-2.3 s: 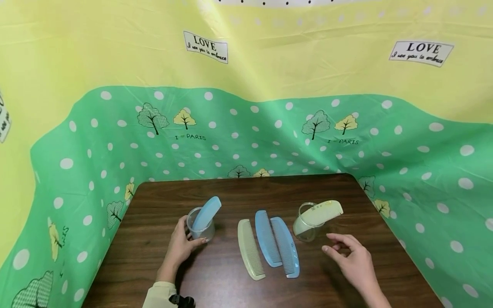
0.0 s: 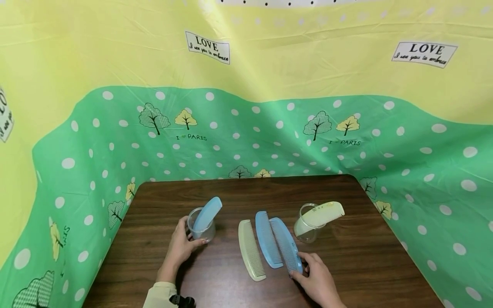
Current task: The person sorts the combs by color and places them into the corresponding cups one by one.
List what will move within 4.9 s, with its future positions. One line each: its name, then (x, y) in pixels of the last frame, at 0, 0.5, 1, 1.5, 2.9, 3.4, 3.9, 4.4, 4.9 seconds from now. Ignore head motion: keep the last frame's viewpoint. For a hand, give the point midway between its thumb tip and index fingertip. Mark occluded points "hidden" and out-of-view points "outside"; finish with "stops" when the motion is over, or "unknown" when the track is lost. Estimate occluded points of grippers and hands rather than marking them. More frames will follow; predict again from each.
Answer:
blue plastic comb: (287, 246) (286, 245) (287, 245) (288, 243) (292, 236) (290, 227) (284, 219) (276, 211) (265, 205)
right hand: (302, 265) (303, 266) (305, 267) (309, 262) (317, 248) (319, 238) (313, 227) (307, 219) (298, 211)

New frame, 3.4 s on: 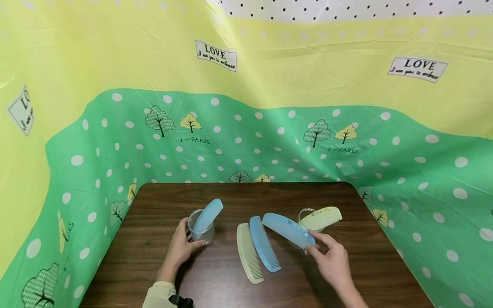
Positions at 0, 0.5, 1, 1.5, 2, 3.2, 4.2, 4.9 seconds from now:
blue plastic comb: (290, 229) (283, 220) (276, 213) (267, 206) (254, 205) (227, 213) (213, 217) (208, 217)
right hand: (317, 240) (312, 230) (306, 221) (298, 213) (285, 210) (252, 212) (235, 209) (226, 205)

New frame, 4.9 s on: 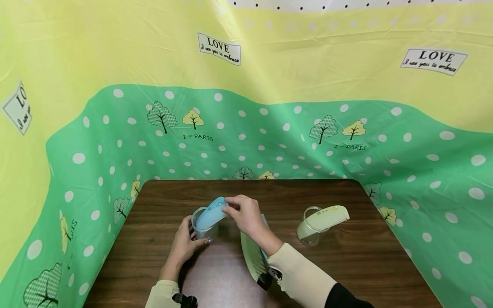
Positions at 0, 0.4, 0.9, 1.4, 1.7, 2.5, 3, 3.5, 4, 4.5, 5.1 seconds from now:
blue plastic comb: (263, 222) (263, 222) (263, 222) (263, 222) (263, 222) (263, 222) (263, 222) (268, 243) (267, 242) (266, 240) (266, 235)
right hand: (230, 204) (227, 202) (227, 201) (238, 204) (248, 210) (267, 229) (275, 239) (278, 249) (280, 255) (280, 255) (285, 247)

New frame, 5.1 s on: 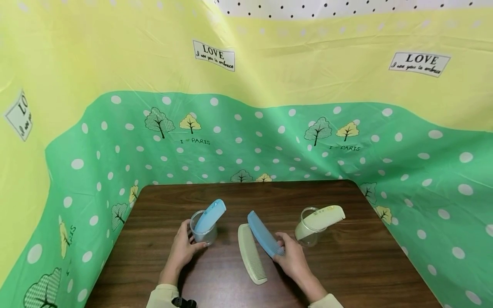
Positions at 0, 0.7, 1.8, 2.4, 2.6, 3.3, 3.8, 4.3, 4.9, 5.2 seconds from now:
blue plastic comb: (263, 235) (266, 231) (261, 213) (253, 204) (252, 202) (238, 206) (227, 210) (224, 211) (216, 216) (213, 219)
right hand: (283, 248) (283, 242) (281, 219) (276, 207) (275, 205) (262, 206) (249, 206) (242, 204) (233, 209) (230, 210)

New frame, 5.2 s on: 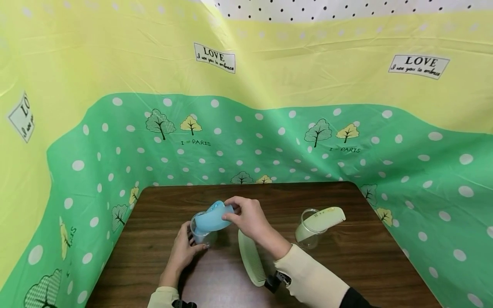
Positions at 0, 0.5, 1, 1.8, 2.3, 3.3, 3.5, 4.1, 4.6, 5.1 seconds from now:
right hand: (230, 211) (227, 208) (224, 203) (222, 203) (225, 204) (244, 220) (250, 227) (259, 243) (262, 254) (263, 262)

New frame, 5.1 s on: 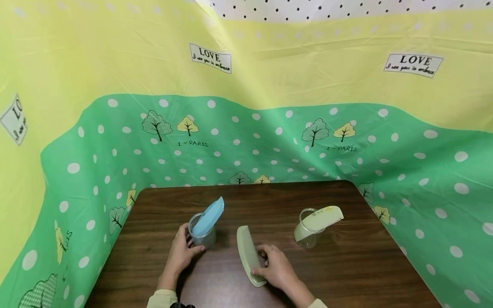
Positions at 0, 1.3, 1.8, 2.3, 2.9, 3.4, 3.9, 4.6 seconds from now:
pale green plastic comb: (249, 255) (250, 250) (252, 247) (252, 241) (260, 229) (284, 210) (305, 204) (331, 207)
right hand: (262, 262) (265, 268) (270, 262) (274, 248) (284, 228) (313, 206) (338, 195) (370, 196)

